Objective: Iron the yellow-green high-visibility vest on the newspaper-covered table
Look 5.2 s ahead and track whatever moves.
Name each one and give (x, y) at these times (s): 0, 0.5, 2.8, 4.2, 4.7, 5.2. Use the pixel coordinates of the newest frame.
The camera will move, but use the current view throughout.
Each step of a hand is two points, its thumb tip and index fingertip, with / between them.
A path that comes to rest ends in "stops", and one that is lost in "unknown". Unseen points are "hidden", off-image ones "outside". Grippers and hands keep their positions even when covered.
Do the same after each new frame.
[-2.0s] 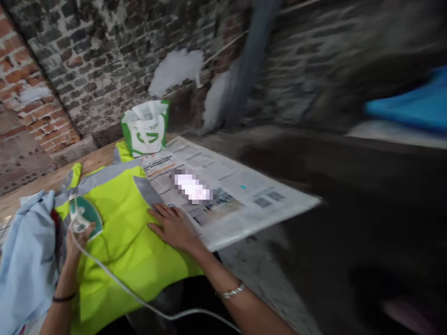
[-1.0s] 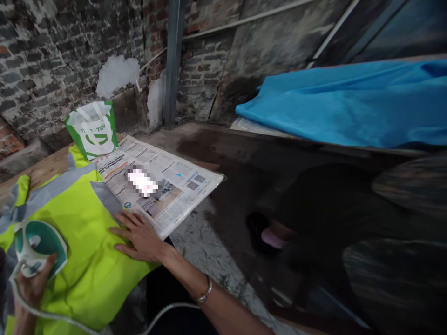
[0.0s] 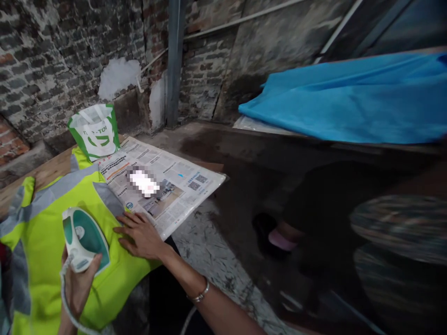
green and white corded iron: (84, 240) (80, 201) (47, 238) (80, 211) (86, 222) (84, 210)
left hand: (96, 252)/(84, 248) (93, 206)/(83, 204) (62, 243)/(53, 242) (91, 218)/(80, 213) (97, 232)/(87, 228) (95, 218)/(84, 211)

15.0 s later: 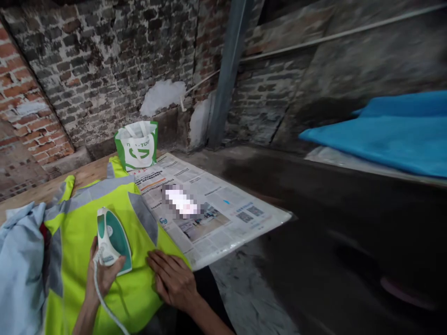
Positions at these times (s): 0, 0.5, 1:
green and white corded iron: (112, 241) (102, 244) (91, 247)

